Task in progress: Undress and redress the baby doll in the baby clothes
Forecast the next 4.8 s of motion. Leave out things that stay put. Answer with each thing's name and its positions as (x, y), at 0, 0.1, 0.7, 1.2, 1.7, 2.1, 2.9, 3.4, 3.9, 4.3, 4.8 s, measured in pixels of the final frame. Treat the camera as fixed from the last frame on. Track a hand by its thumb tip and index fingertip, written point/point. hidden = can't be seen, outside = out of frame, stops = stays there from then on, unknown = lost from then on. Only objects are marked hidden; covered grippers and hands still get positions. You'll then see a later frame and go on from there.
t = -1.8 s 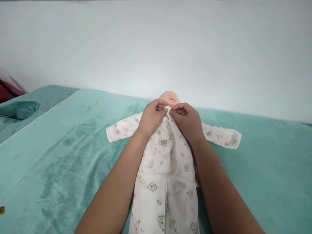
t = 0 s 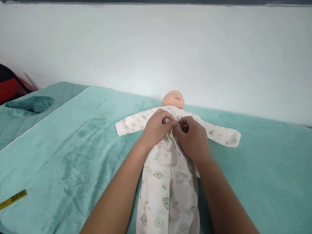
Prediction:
left hand: (174, 122)/(174, 123) (173, 118)/(172, 121) (175, 118)/(175, 118) (178, 119)/(180, 119) (179, 119)/(178, 120) (176, 118)/(176, 121) (175, 119)/(175, 119) (173, 121)/(173, 116) (175, 120)/(174, 115) (175, 120)/(175, 116) (177, 120)/(179, 119)
right hand: (177, 126)/(179, 128) (177, 125)/(179, 128) (185, 124)/(184, 124) (184, 123)/(184, 121) (182, 123)/(181, 121) (181, 125)/(178, 124) (177, 124)/(175, 126) (177, 124)/(178, 122) (180, 121)/(179, 121) stops

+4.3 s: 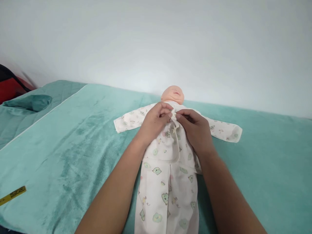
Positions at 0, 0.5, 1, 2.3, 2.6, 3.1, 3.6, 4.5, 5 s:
left hand: (173, 115)/(173, 111) (176, 115)/(178, 114) (175, 122)/(173, 126) (179, 131)/(176, 135) (179, 128)/(175, 134) (180, 128)/(175, 135) (181, 128)/(175, 134) (174, 131)/(172, 135) (178, 130)/(174, 134)
right hand: (179, 117)/(176, 116) (179, 117)/(176, 115) (182, 118)/(184, 122) (183, 128)/(191, 139) (178, 127)/(184, 137) (181, 126)/(183, 137) (176, 135)/(180, 132) (176, 131)/(181, 130) (180, 131)/(181, 128)

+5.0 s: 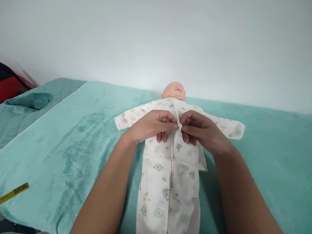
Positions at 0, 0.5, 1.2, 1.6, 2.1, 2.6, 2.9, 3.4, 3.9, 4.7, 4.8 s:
white baby shirt with green print: (176, 131) (172, 129) (170, 134) (173, 130) (176, 126) (175, 125) (175, 126) (175, 126) (172, 130) stops
left hand: (179, 127)/(175, 131) (163, 128)/(160, 128) (140, 152)/(137, 162) (122, 130)/(116, 123) (111, 123)/(114, 113) (122, 121)/(125, 113) (120, 120)/(124, 114) (120, 119)/(122, 114) (117, 118)/(120, 116) stops
right hand: (181, 127)/(182, 125) (180, 136)/(183, 134) (199, 170)/(198, 170) (231, 145)/(240, 141) (236, 129)/(239, 127) (228, 129)/(229, 121) (227, 129)/(223, 127) (229, 129)/(225, 125) (183, 117)/(178, 109) (173, 111)/(170, 107) (173, 112)/(170, 106)

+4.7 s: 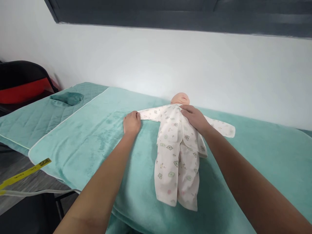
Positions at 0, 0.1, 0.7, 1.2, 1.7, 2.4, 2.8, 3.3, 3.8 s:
white baby pants with green print: (177, 171) (177, 171) (177, 171) (177, 171) (180, 177) (185, 181) stops
left hand: (138, 114)/(138, 115) (138, 114)/(138, 115) (137, 114)/(137, 114) (155, 171)/(158, 164) (175, 218)/(183, 211) (164, 166)/(164, 154) (177, 153)/(184, 141) (165, 145)/(165, 136) (164, 145)/(163, 137)
right hand: (182, 112)/(179, 109) (182, 112)/(179, 108) (185, 142)/(184, 128) (187, 210)/(184, 195) (197, 230)/(194, 228) (205, 175)/(207, 161) (204, 152)/(198, 146) (207, 152)/(202, 146) (200, 159)/(193, 151)

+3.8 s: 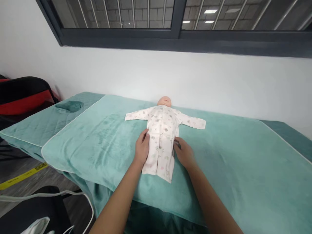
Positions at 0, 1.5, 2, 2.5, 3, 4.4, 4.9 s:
white baby garment with teal print: (38, 227) hidden hidden (111, 212) (131, 169) (215, 147) (215, 147)

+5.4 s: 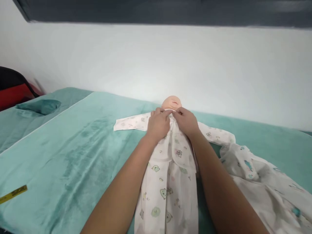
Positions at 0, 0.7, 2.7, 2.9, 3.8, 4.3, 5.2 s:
white baby shirt with green print: (173, 138) (170, 136) (171, 136) (167, 135) (161, 130) (163, 130) (157, 136)
baby doll: (172, 127) (172, 127) (172, 127) (172, 127) (170, 126) (172, 126) (183, 123)
left hand: (165, 118)/(171, 112) (164, 152)/(172, 138) (157, 137)/(156, 137) (135, 129)/(134, 130) (138, 110)/(139, 111) (145, 116)/(146, 118) (134, 121)/(138, 116)
right hand: (175, 113)/(177, 119) (169, 145)/(177, 149) (206, 140)/(207, 143) (236, 154)/(238, 155) (154, 122)/(154, 121) (152, 121)/(152, 117) (160, 115)/(160, 109)

